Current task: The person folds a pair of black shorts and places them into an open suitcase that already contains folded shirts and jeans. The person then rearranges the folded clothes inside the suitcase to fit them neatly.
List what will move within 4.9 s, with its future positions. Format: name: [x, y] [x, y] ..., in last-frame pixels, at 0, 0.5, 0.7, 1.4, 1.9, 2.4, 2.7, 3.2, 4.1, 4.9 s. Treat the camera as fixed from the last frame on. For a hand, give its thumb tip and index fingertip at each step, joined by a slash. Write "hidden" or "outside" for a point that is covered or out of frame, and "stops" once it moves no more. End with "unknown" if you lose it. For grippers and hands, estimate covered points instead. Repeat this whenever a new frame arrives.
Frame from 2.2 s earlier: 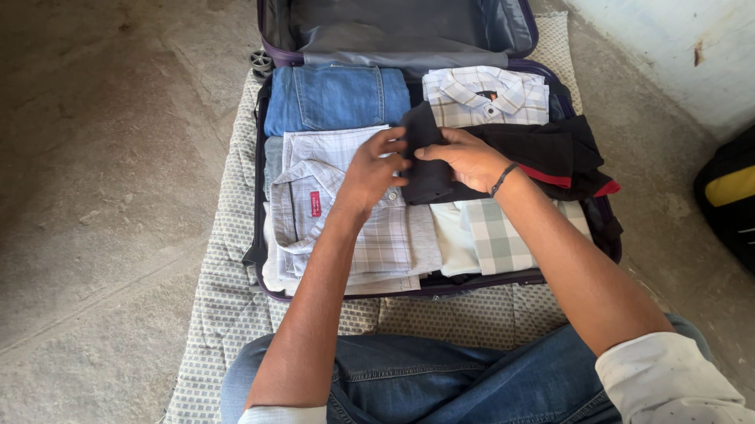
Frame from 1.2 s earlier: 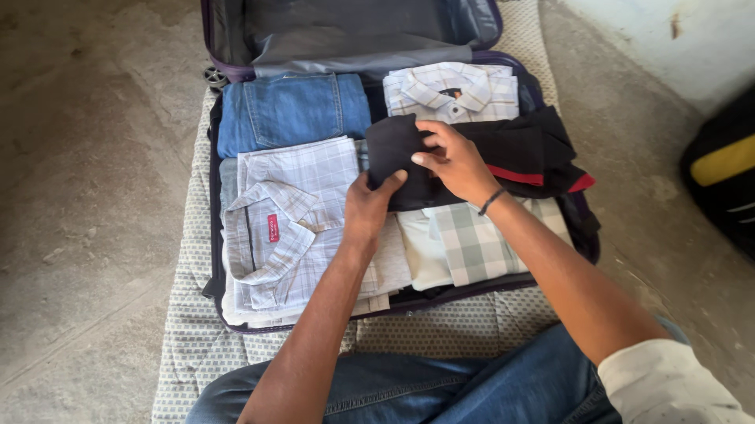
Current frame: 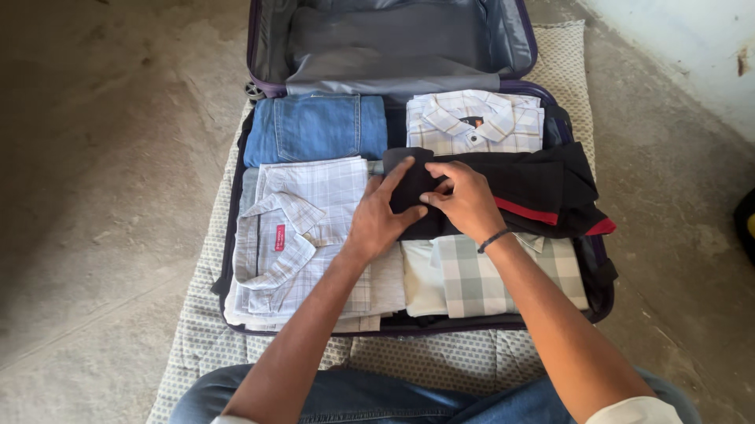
black shorts with red trim: [495, 191] [497, 193] [494, 190] [494, 190] [494, 186] [494, 184] [496, 182] [516, 179] [504, 185] [526, 185]
left hand: [421, 211]/[402, 156] [416, 218]/[404, 160] [415, 220]/[390, 150] [419, 208]/[413, 167] [418, 212]/[417, 162] [418, 205]/[416, 161] [418, 209]/[419, 177] [436, 200]/[427, 150] [433, 204]/[427, 184] [515, 191]/[511, 156]
right hand: [426, 197]/[428, 166] [423, 205]/[419, 170] [422, 206]/[419, 167] [427, 198]/[421, 169] [423, 218]/[422, 163] [420, 231]/[418, 160] [432, 222]/[429, 164] [446, 171]/[448, 164] [493, 187]/[504, 170] [505, 185]/[513, 188]

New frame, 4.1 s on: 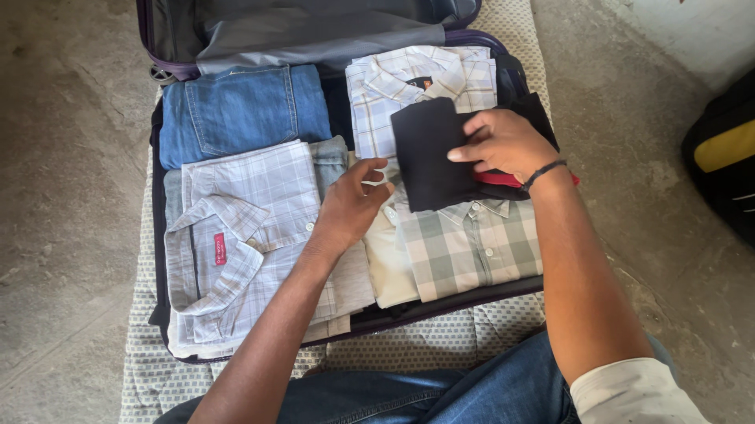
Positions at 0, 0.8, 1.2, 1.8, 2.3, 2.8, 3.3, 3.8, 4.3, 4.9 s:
black shorts with red trim: [466, 153] [489, 151] [487, 147] [477, 154] [471, 154] [475, 149] [478, 148] [470, 143] [424, 173] [462, 163]
left hand: [391, 186]/[383, 163] [477, 160]/[470, 121] [458, 172]/[453, 130] [436, 136]/[410, 107] [427, 158]/[408, 162] [450, 151]/[424, 152] [446, 145]/[421, 150] [463, 142]/[418, 143] [397, 173]/[374, 177] [481, 153]/[413, 123]
right hand: [454, 157]/[465, 136] [467, 153]/[476, 155] [456, 162]/[466, 153] [457, 163]/[466, 156] [463, 163]/[468, 156] [463, 161]/[465, 153] [568, 100]/[568, 106] [508, 133]/[526, 112] [481, 148]/[481, 140] [473, 129]/[474, 138]

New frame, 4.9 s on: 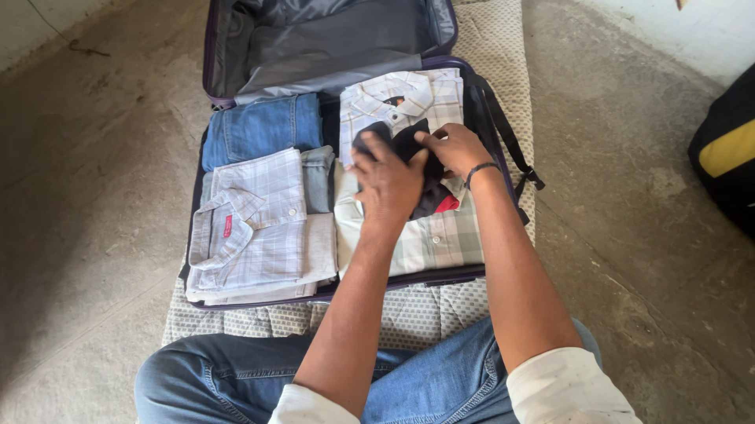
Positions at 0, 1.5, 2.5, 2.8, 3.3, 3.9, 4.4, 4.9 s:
black shorts with red trim: [413, 165] [418, 162] [354, 175] [362, 185] [319, 201] [285, 171] [273, 170] [277, 170]
left hand: [423, 155]/[363, 135] [472, 227]/[443, 162] [326, 205]/[328, 187] [339, 192]/[345, 184] [317, 197]/[317, 192] [276, 166]/[282, 164] [260, 164]/[271, 160] [264, 164]/[277, 159]
right hand: [416, 136]/[432, 145] [432, 118]/[451, 147] [366, 162]/[370, 148] [364, 176]/[364, 153] [372, 182]/[372, 179] [357, 153]/[360, 137] [413, 103]/[414, 82] [453, 124]/[465, 111]

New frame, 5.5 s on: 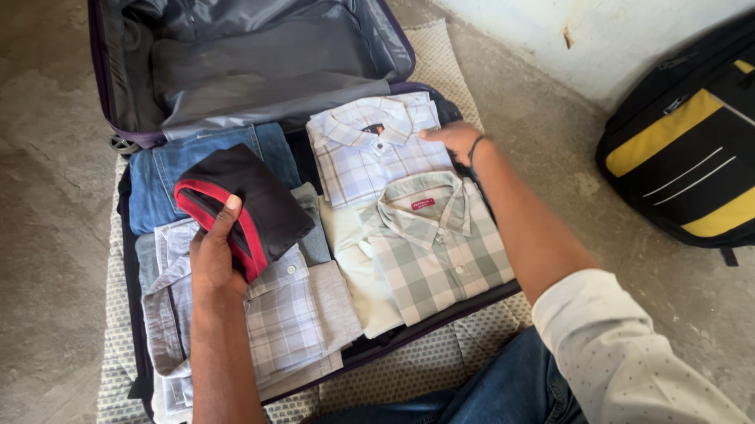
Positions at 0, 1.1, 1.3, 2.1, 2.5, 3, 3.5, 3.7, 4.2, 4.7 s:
white checked collared shirt: [377, 147] [379, 148] [374, 146] [423, 249] [419, 253] stops
right hand: [422, 137]/[425, 138] [437, 155]/[452, 140] [429, 125]/[429, 122] [500, 244]/[478, 232] [440, 138]/[450, 137] [422, 143]/[422, 144] [432, 139]/[450, 134] [437, 133]/[453, 128] [373, 148]/[408, 111] [374, 155]/[402, 111]

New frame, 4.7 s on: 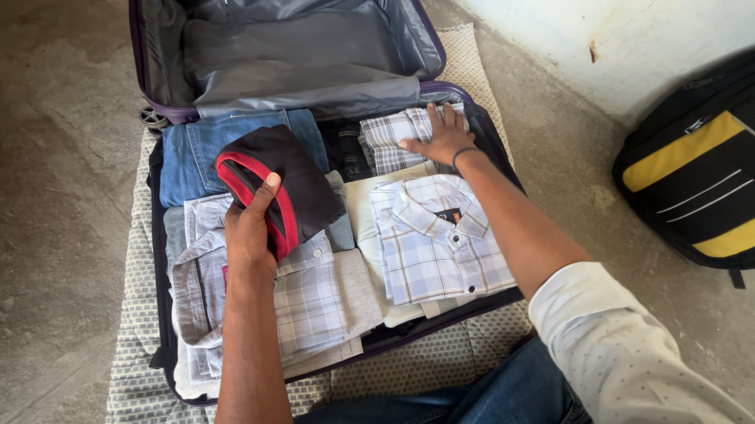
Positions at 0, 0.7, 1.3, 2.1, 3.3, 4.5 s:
black shorts with red trim: [281, 187] [274, 187] [243, 184] [334, 136] [306, 107] [187, 168]
grey-brown plaid folded shirt: [415, 140] [426, 135] [416, 138] [416, 138] [416, 138] [377, 139]
left hand: [273, 178]/[272, 179] [264, 179]/[264, 179] [234, 180]/[227, 171] [344, 123]/[300, 135] [290, 95]/[265, 82] [147, 172]/[156, 150]
right hand: [401, 146]/[430, 104] [358, 159]/[352, 122] [339, 206]/[350, 191] [370, 187]/[362, 185] [379, 153]/[377, 144] [330, 118]/[352, 106]

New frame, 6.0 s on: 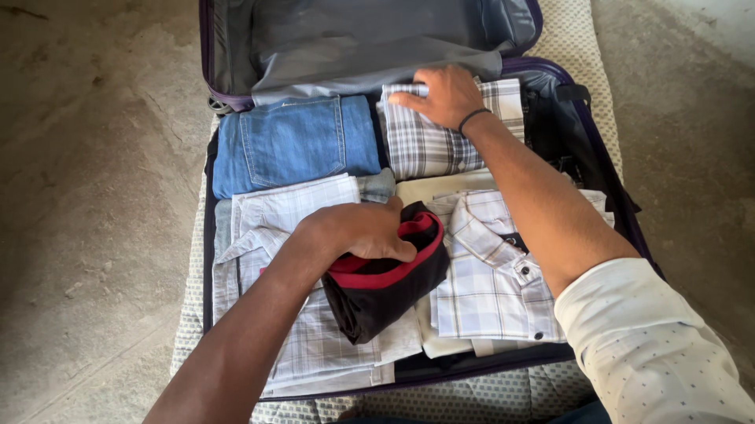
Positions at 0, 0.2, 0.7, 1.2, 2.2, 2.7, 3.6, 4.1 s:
black shorts with red trim: [387, 277] [384, 276] [387, 275] [389, 276] [387, 276] [381, 268] [534, 120] [576, 112]
left hand: [411, 254]/[390, 207] [404, 257]/[384, 211] [404, 256]/[388, 213] [405, 256]/[387, 219] [406, 254]/[385, 214] [406, 242]/[397, 204] [527, 106]/[526, 102] [565, 96]/[544, 59]
right hand: [391, 102]/[423, 92] [402, 83]/[434, 86] [396, 75]/[421, 83] [380, 111]/[414, 94] [385, 154]/[386, 114] [397, 133]/[403, 84] [702, 104]/[680, 106] [587, 143]/[587, 133]

